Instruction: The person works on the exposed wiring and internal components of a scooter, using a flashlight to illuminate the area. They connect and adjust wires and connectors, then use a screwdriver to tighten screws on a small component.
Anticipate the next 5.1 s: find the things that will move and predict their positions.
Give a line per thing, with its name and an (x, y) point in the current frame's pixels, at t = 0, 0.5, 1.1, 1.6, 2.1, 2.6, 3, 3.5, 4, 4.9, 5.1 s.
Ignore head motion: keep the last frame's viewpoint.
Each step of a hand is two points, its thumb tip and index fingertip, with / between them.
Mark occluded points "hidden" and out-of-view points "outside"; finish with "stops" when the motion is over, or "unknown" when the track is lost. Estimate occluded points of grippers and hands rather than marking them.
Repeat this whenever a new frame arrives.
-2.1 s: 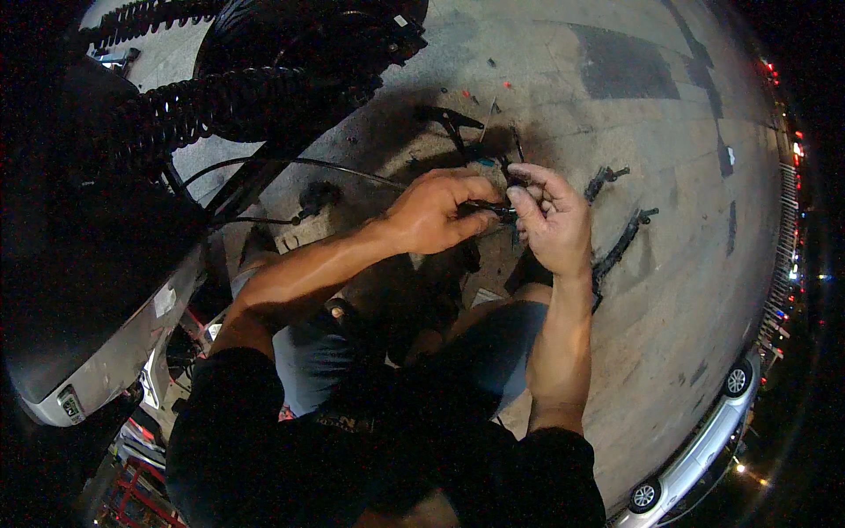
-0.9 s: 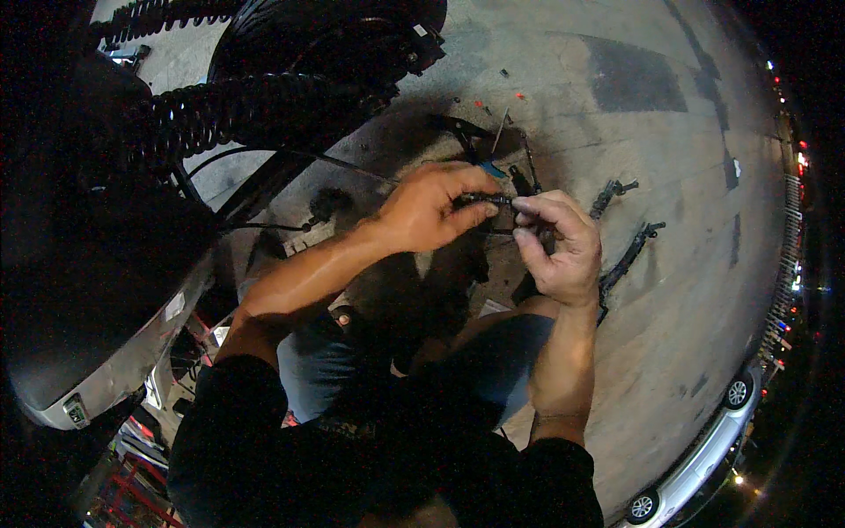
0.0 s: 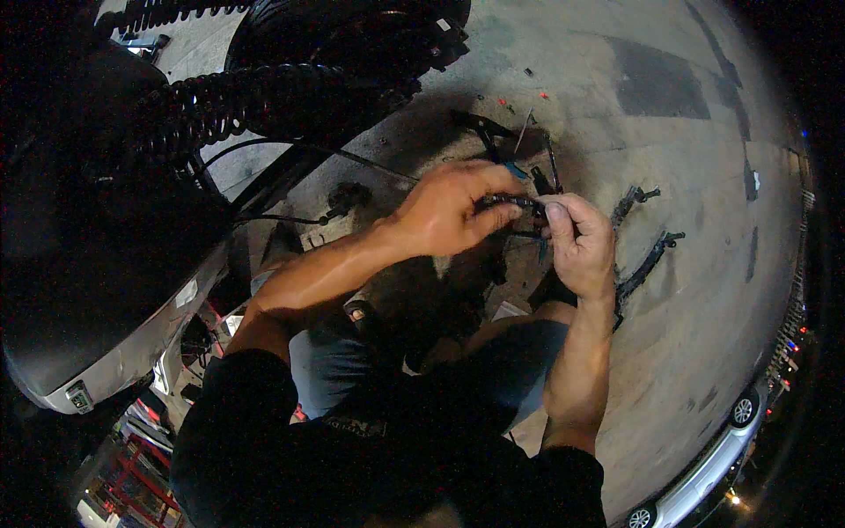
black brake hose with metal end fitting: (363, 161) (371, 162) (369, 158) (371, 158) (362, 160) (360, 165) (370, 171) (377, 172) (375, 168) (373, 142) (395, 155)
left hand: (508, 218)/(514, 197) (502, 217)/(510, 196) (498, 231)/(502, 213) (499, 232)/(507, 215) (499, 239)/(507, 222) (502, 244)/(508, 220) (509, 242)/(522, 214) (512, 253)/(510, 229) (510, 240)/(515, 211) (518, 167)/(502, 157) (522, 170)/(506, 155)
right hand: (541, 212)/(537, 197) (540, 218)/(539, 190) (529, 203)/(533, 184) (527, 224)/(529, 196) (521, 245)/(537, 203) (525, 240)/(543, 197) (527, 237)/(544, 200) (528, 247)/(547, 211) (525, 229)/(541, 196) (532, 155)/(520, 125) (530, 157)/(526, 132)

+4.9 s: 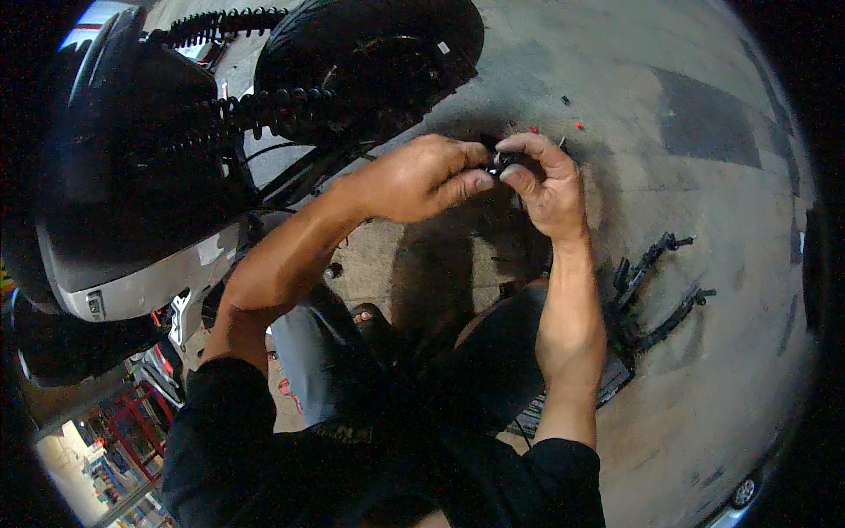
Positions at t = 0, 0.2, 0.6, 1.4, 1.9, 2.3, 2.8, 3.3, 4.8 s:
black brake hose with metal end fitting: (351, 153) (358, 165) (339, 145) (387, 124) (374, 130) (393, 156) (388, 159) (391, 147) (393, 147)
left hand: (486, 185)/(477, 176) (485, 187)/(475, 172) (444, 142)/(441, 128) (367, 146)/(369, 134) (355, 154)/(352, 149) (379, 174)/(381, 158) (365, 175)/(363, 172) (372, 171)/(371, 170) (371, 173)/(369, 163)
right hand: (504, 174)/(504, 144) (497, 174)/(502, 151) (489, 113)/(479, 103) (500, 89)/(488, 89) (480, 72)/(474, 75) (514, 89)/(503, 87) (487, 81)/(490, 71) (477, 80)/(482, 70) (471, 95)/(480, 84)

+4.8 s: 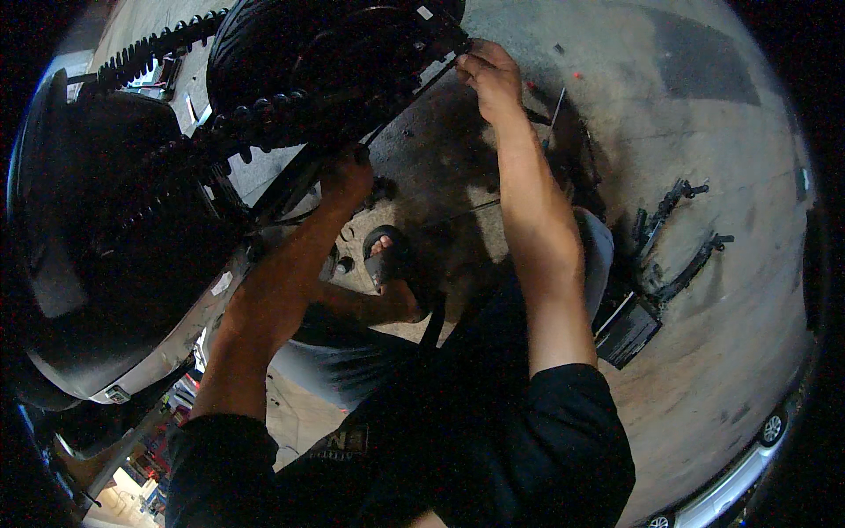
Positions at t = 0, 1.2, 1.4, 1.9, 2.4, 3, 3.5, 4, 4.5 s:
left hand: (364, 159)/(359, 148) (362, 157)/(358, 153) (362, 165)/(360, 154) (353, 170)/(356, 159) (352, 173)/(357, 160) (356, 169)/(350, 164) (351, 174)/(349, 168) stops

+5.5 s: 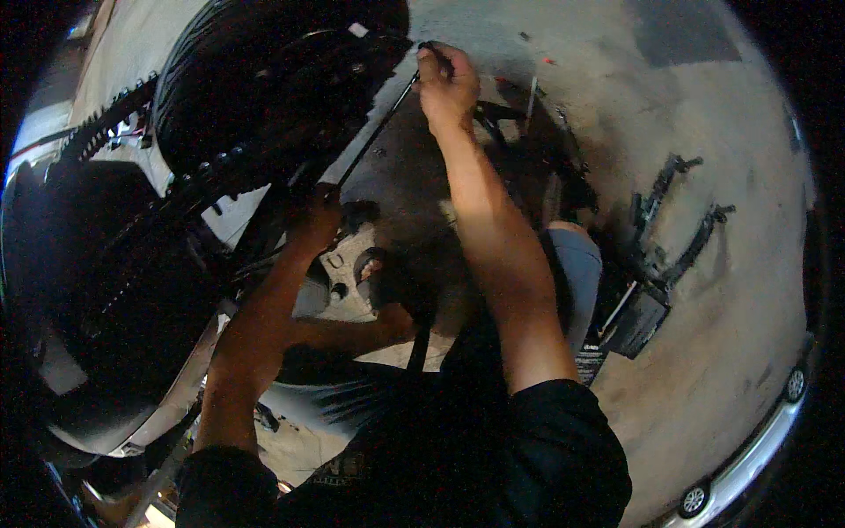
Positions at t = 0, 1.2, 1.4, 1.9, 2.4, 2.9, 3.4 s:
black brake hose with metal end fitting: (357, 161) (321, 159) (336, 159) (319, 195) stops
small black tool with brass tip: hidden hidden hidden (599, 335) (673, 259) (439, 79) (421, 55)
left hand: (335, 202)/(335, 192) (339, 170)/(327, 141) (356, 171)/(347, 144) (406, 220)/(406, 196) (515, 250)/(526, 219) (436, 161)/(440, 166) (446, 259)/(446, 238)
right hand: (420, 57)/(428, 51) (613, 316)/(620, 309) (597, 328)/(603, 322) (594, 331)/(597, 329) (665, 267)/(670, 245) (430, 89)/(436, 80) (406, 49)/(418, 48)

